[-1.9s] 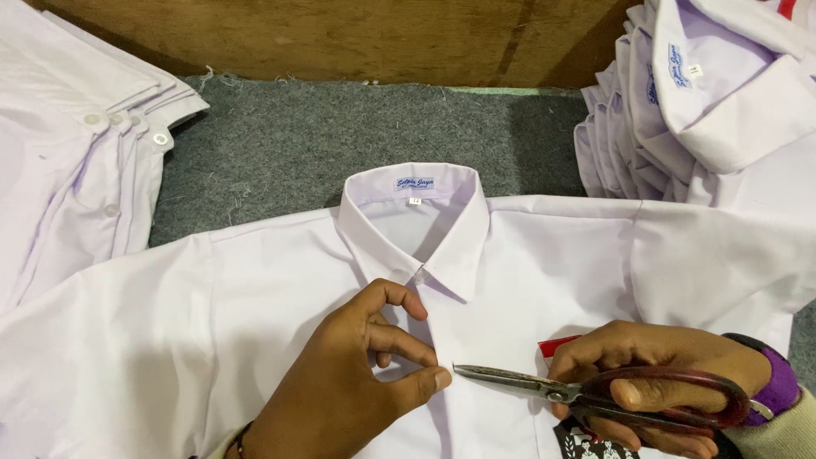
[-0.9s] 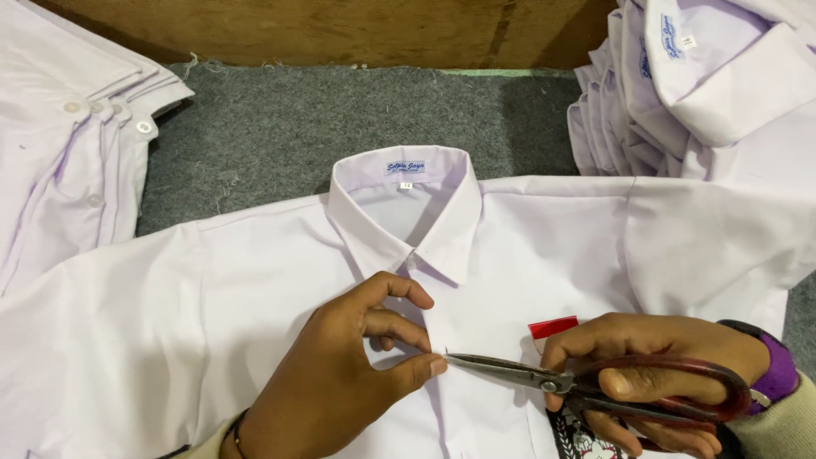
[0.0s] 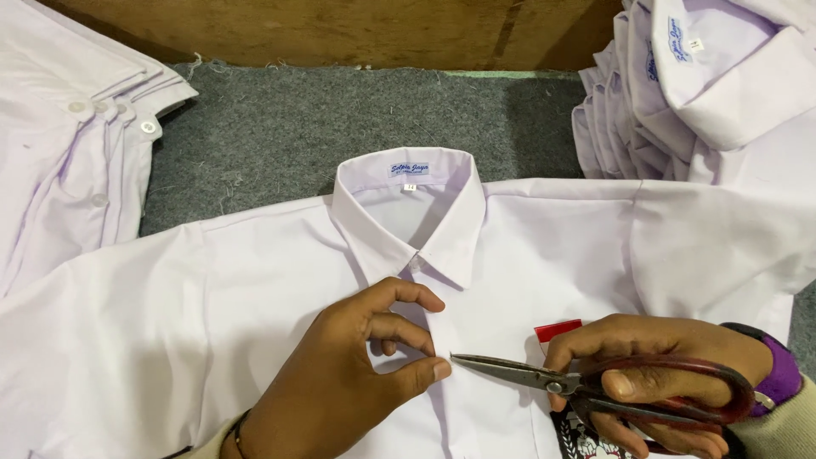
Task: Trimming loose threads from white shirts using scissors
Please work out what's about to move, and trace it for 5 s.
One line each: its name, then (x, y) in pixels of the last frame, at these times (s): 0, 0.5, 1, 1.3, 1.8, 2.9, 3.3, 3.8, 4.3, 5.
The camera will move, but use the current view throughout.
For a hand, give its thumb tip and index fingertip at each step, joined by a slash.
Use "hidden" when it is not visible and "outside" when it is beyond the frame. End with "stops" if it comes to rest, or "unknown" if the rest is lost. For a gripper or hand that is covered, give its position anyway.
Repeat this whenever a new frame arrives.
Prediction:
red-handled metal scissors: (571, 385) (574, 388) (576, 394) (581, 409) (589, 409) (584, 393) (584, 393) (579, 396) stops
left hand: (448, 370)/(438, 322) (450, 369)/(439, 329) (455, 376)/(460, 347) (467, 389)/(474, 372) (464, 382)/(471, 371) (458, 375)/(447, 288) (457, 376)/(452, 286) (458, 383)/(442, 297) (456, 380)/(444, 314) (457, 373)/(446, 326)
right hand: (602, 377)/(557, 402) (601, 381)/(557, 413) (604, 381)/(557, 422) (614, 385)/(558, 429) (630, 394)/(565, 433) (626, 384)/(558, 375) (620, 388)/(564, 407) (612, 392)/(557, 402) (612, 395)/(551, 380) (612, 396)/(554, 399)

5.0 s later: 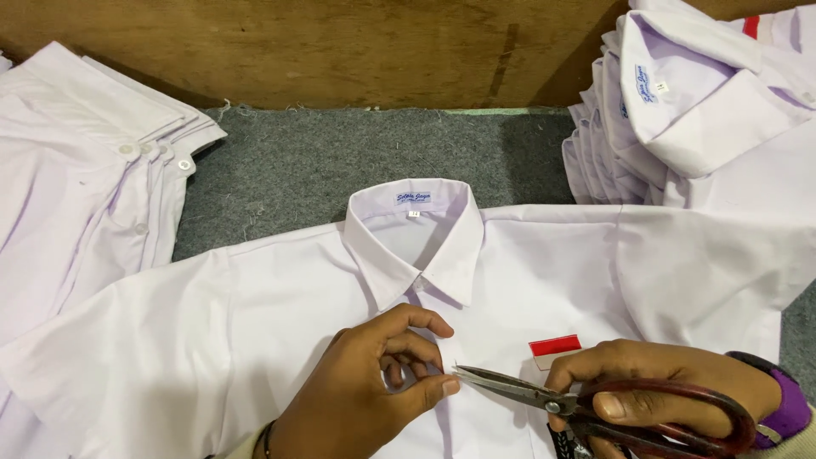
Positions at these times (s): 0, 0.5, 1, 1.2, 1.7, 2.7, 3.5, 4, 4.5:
red-handled metal scissors: (570, 407) (569, 404) (568, 406) (567, 404) (564, 403) (561, 402) (572, 410) (537, 373) (532, 372)
left hand: (458, 384)/(448, 341) (451, 368)/(441, 329) (450, 371)/(440, 329) (451, 372)/(439, 328) (452, 376)/(440, 326) (452, 379)/(439, 337) (454, 378)/(446, 348) (457, 378)/(427, 317) (458, 387)/(431, 319)
right hand: (601, 404)/(550, 410) (601, 401)/(549, 402) (597, 402)/(554, 420) (596, 399)/(550, 418) (598, 403)/(543, 389) (593, 399)/(538, 398) (602, 432)/(545, 415) (549, 402)/(516, 348) (540, 395)/(512, 342)

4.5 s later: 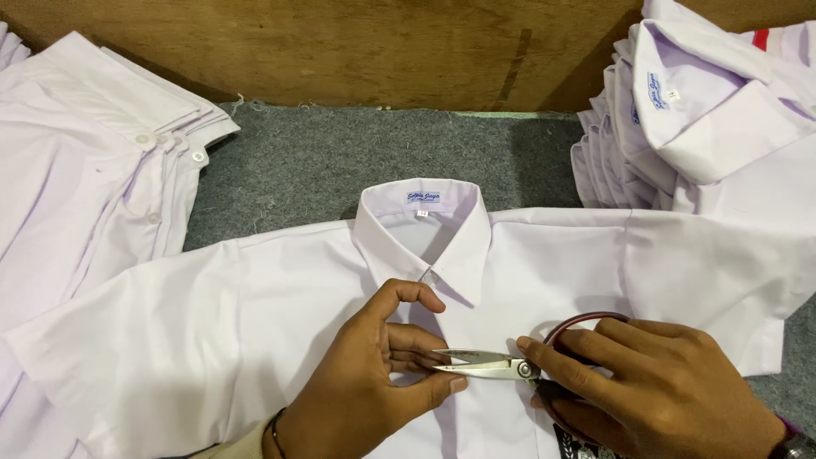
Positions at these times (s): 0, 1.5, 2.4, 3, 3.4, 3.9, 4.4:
red-handled metal scissors: (539, 372) (541, 366) (583, 356) (623, 335) (617, 349) (609, 391) (605, 415)
left hand: (466, 385)/(441, 317) (464, 388)/(444, 312) (462, 368)/(446, 321) (464, 376)/(450, 329) (459, 368)/(447, 320) (458, 368)/(445, 313) (453, 359)/(442, 310)
right hand: (546, 396)/(521, 342) (552, 390)/(526, 341) (596, 405)/(554, 335) (647, 398)/(580, 320) (599, 423)/(582, 315) unknown

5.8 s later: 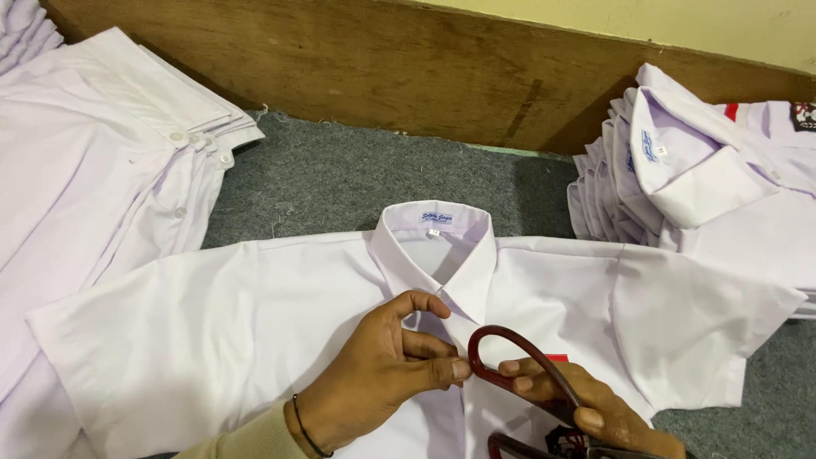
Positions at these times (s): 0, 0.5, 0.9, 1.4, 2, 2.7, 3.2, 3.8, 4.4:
red-handled metal scissors: (587, 431) (610, 432) (593, 431) (572, 429) (631, 427) (590, 402) (587, 413) (580, 416) (566, 419)
left hand: (466, 368)/(448, 321) (469, 368)/(445, 328) (467, 371)/(449, 328) (465, 366)/(437, 328) (468, 373)/(447, 336) (475, 389)/(449, 335) (475, 388)/(451, 342) (478, 398)/(454, 347) (476, 400)/(461, 362)
right hand: (580, 414)/(519, 389) (605, 411)/(545, 392) (585, 414)/(524, 387) (587, 429)/(525, 391) outside/(609, 382) (622, 411)/(582, 434) (612, 414)/(583, 453) (609, 416)/(564, 413) (592, 424)/(548, 412)

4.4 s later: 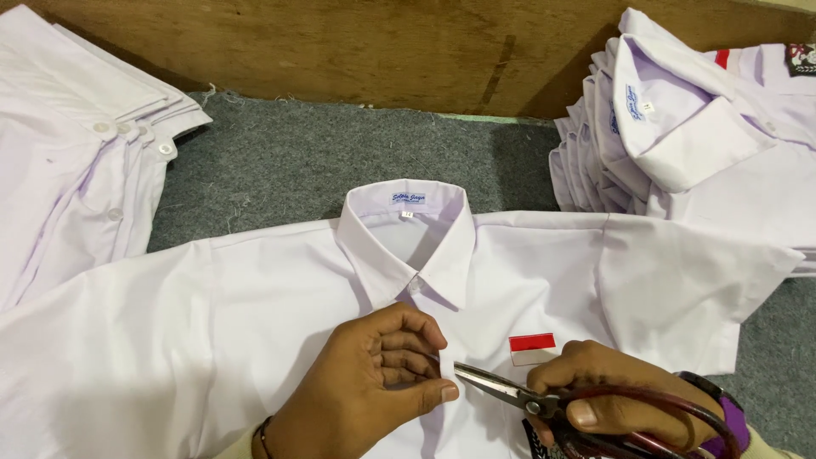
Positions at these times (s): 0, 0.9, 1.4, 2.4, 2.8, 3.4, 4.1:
red-handled metal scissors: (551, 409) (561, 373) (552, 375) (520, 322) stops
left hand: (456, 394)/(440, 354) (424, 336)/(423, 340) (393, 357)/(394, 344) (425, 384)/(441, 390) (416, 387)/(438, 392) (459, 418)/(429, 399) (456, 426)/(461, 419)
right hand: (579, 414)/(532, 402) (577, 385)/(537, 393) (522, 408)/(523, 347) (523, 348)/(508, 297) stops

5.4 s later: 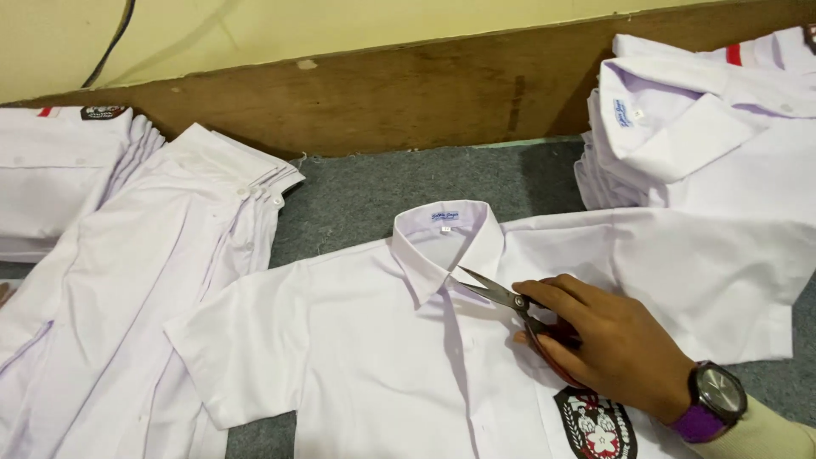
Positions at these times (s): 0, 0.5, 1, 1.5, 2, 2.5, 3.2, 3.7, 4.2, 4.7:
red-handled metal scissors: (529, 310) (532, 315) (536, 305) (547, 296) (542, 299) (543, 296) (545, 295) (537, 300) stops
white short-sleeved shirt with badge: (464, 344) (464, 344) (464, 344) (471, 341) (464, 326) (464, 326) (470, 330) (474, 337) (478, 343) (479, 345)
right hand: (526, 338)/(519, 289) (529, 342)/(523, 295) (539, 330)/(532, 288) (543, 319)/(540, 272) (538, 323)/(535, 273) (544, 322)/(536, 272) (538, 321)/(538, 272) (533, 324)/(529, 278) (533, 312)/(524, 273) (534, 311)/(523, 273)

